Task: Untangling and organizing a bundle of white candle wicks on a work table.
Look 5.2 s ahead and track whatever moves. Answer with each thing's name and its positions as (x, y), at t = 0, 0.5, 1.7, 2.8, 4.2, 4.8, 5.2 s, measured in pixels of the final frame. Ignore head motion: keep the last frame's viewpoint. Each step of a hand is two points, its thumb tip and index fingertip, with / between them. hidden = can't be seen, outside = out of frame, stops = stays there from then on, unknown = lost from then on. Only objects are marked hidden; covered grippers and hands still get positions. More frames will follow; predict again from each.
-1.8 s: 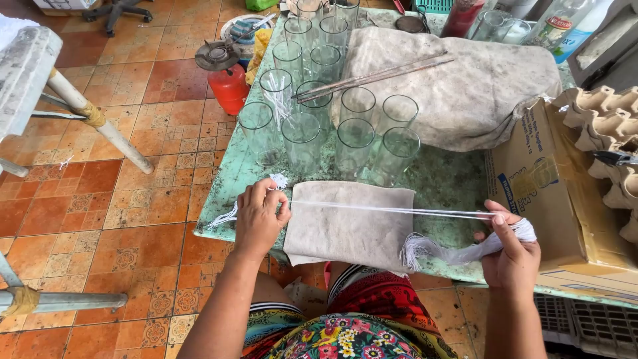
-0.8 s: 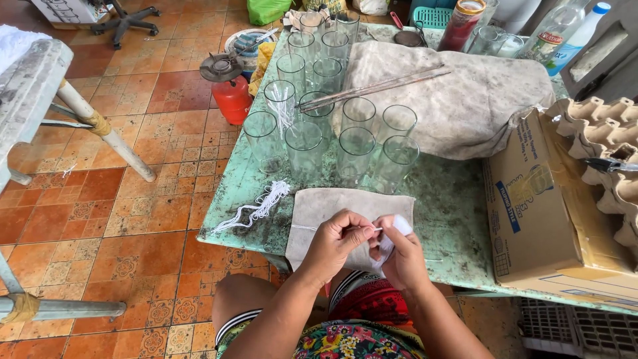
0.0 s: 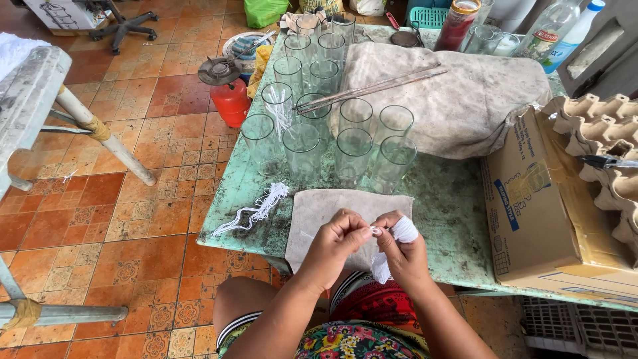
large bundle of white wicks: (395, 242) (390, 244) (417, 224) (396, 224) (425, 249) (409, 243) (430, 267)
small tangle of white wicks: (259, 207) (259, 207) (323, 206) (349, 217) (278, 182) (270, 195) (250, 182)
left hand: (369, 230)/(365, 235) (372, 229)/(371, 229) (313, 195)/(316, 203) (342, 210)/(345, 212) (274, 173)/(276, 174) (264, 177)/(275, 173) (256, 179)/(254, 177)
right hand: (376, 229)/(374, 230) (402, 217)/(398, 228) (394, 212)/(383, 208) (370, 214)/(370, 215) (414, 229)/(409, 217) (430, 200)/(424, 203) (472, 230)/(464, 232)

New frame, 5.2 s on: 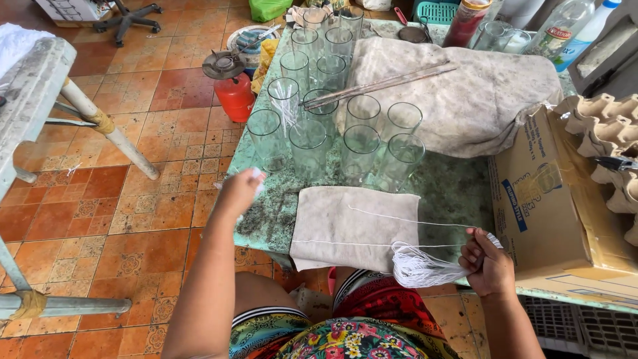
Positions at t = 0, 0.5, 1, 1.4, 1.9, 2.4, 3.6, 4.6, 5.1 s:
large bundle of white wicks: (435, 267) (437, 262) (428, 239) (428, 246) (488, 231) (405, 231) (399, 241) (394, 258) (487, 244)
small tangle of white wicks: (254, 179) (253, 205) (253, 205) (253, 205) (253, 205) (253, 205) (253, 205) (253, 205) (263, 197)
left hand: (260, 176)/(258, 174) (347, 214)/(350, 208) (316, 227)/(314, 226) (310, 243)/(308, 244) (299, 220)/(291, 216) (369, 234)/(370, 229) (360, 238)/(360, 238) (372, 238)/(371, 237) (276, 205)/(263, 194)
right hand: (478, 231)/(469, 233) (471, 215)/(464, 217) (464, 188)/(458, 190) (452, 201)/(444, 203) (494, 209)/(502, 206) (372, 231)/(370, 226) (369, 233)/(375, 231) (370, 286)/(367, 284) (525, 244)/(503, 174)

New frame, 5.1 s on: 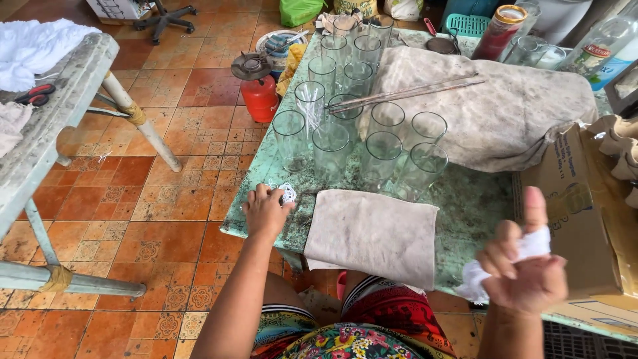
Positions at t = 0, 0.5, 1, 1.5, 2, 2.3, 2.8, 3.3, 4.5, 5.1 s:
large bundle of white wicks: (508, 257) (435, 254) (425, 243) (437, 278) (479, 301) (501, 301) (435, 239) (444, 271) (458, 289) (457, 291)
small tangle of white wicks: (282, 194) (353, 212) (382, 243) (293, 197) (169, 192) (105, 174) (311, 185) (311, 191) stops
left hand: (293, 204)/(282, 192) (337, 196)/(341, 201) (379, 226)/(377, 233) (262, 173)/(265, 178) (113, 183)/(123, 187) (63, 177)/(79, 178) (298, 195)/(303, 184) (340, 198)/(341, 196) (365, 255)/(357, 250) (344, 226)/(342, 226)
right hand: (549, 259)/(530, 188) (405, 225)/(402, 217) (385, 224)/(385, 223) (464, 225)/(465, 232) (507, 260)/(506, 267) (513, 271)/(507, 276) (406, 234)/(406, 234) (432, 233)/(431, 232) (497, 251)/(490, 249) (489, 250)/(484, 250)

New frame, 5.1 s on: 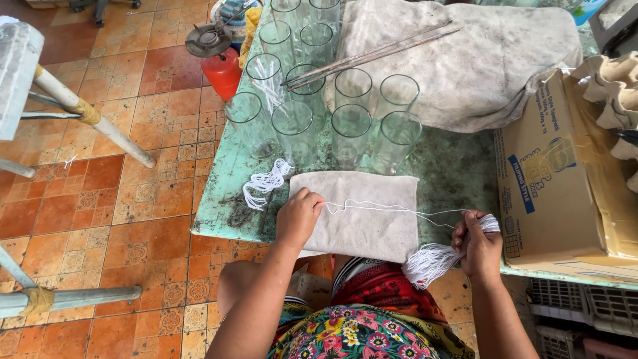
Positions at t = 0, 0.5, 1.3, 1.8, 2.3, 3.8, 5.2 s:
large bundle of white wicks: (442, 257) (507, 232) (380, 224) (354, 253) (372, 229) (376, 255) (407, 237)
small tangle of white wicks: (266, 182) (266, 182) (266, 182) (266, 182) (266, 182) (266, 182) (357, 222)
left hand: (322, 206)/(319, 207) (290, 194)/(289, 193) (342, 225)/(351, 223) (356, 251)/(356, 250) (336, 227)/(335, 225) (357, 251)/(367, 240) (358, 218)/(357, 207)
right hand: (471, 213)/(466, 213) (528, 199)/(521, 191) (352, 221)/(353, 223) (337, 229)/(333, 241) (349, 227)/(346, 228) (347, 272)/(333, 241) (390, 195)/(390, 204)

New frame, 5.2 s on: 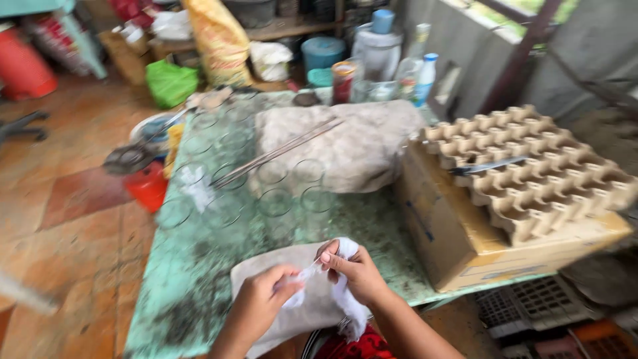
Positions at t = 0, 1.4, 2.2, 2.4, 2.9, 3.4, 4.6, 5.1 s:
large bundle of white wicks: (345, 289) (384, 283) (345, 301) (358, 309) (380, 311) (381, 316) (399, 281) (331, 301)
small tangle of white wicks: (297, 286) (211, 284) stops
left hand: (300, 286)/(298, 276) (260, 286)/(265, 286) (299, 291)/(300, 301) (263, 285)/(260, 297) (248, 283)/(246, 279) (265, 278)/(264, 278) (235, 310)/(235, 307) (313, 304)/(316, 285)
right hand: (321, 256)/(324, 264) (374, 241)/(375, 239) (333, 266)/(333, 270) (362, 268)/(356, 267) (406, 267)/(400, 265) (408, 271)/(402, 270) (401, 247)/(401, 248) (308, 305)/(319, 301)

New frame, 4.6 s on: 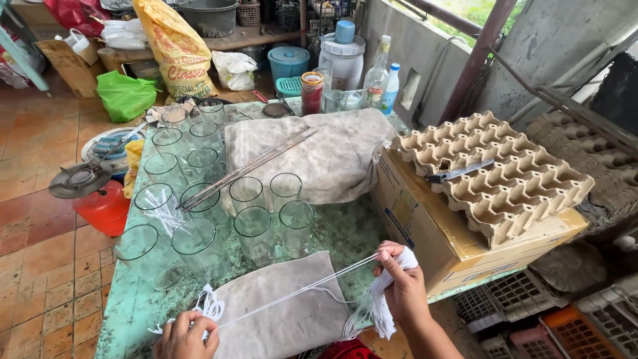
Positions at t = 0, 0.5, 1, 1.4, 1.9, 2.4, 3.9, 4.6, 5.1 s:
large bundle of white wicks: (383, 289) (315, 317) (319, 317) (321, 315) (303, 335) (314, 315) (312, 322) (300, 342) (316, 328)
left hand: (212, 336)/(212, 334) (296, 322)/(298, 301) (289, 334)/(294, 330) (287, 333)/(289, 333) (294, 331)/(292, 334) (286, 340)/(285, 339) (284, 336)/(283, 320) (285, 337)/(290, 335) (306, 341)/(310, 348)
right hand: (382, 254)/(382, 255) (292, 324)/(303, 319) (290, 328)/(290, 329) (289, 329)/(288, 330) (288, 335)/(284, 333) (290, 321)/(289, 323) (306, 320)/(307, 324) outside/(262, 323) (316, 287)/(297, 276)

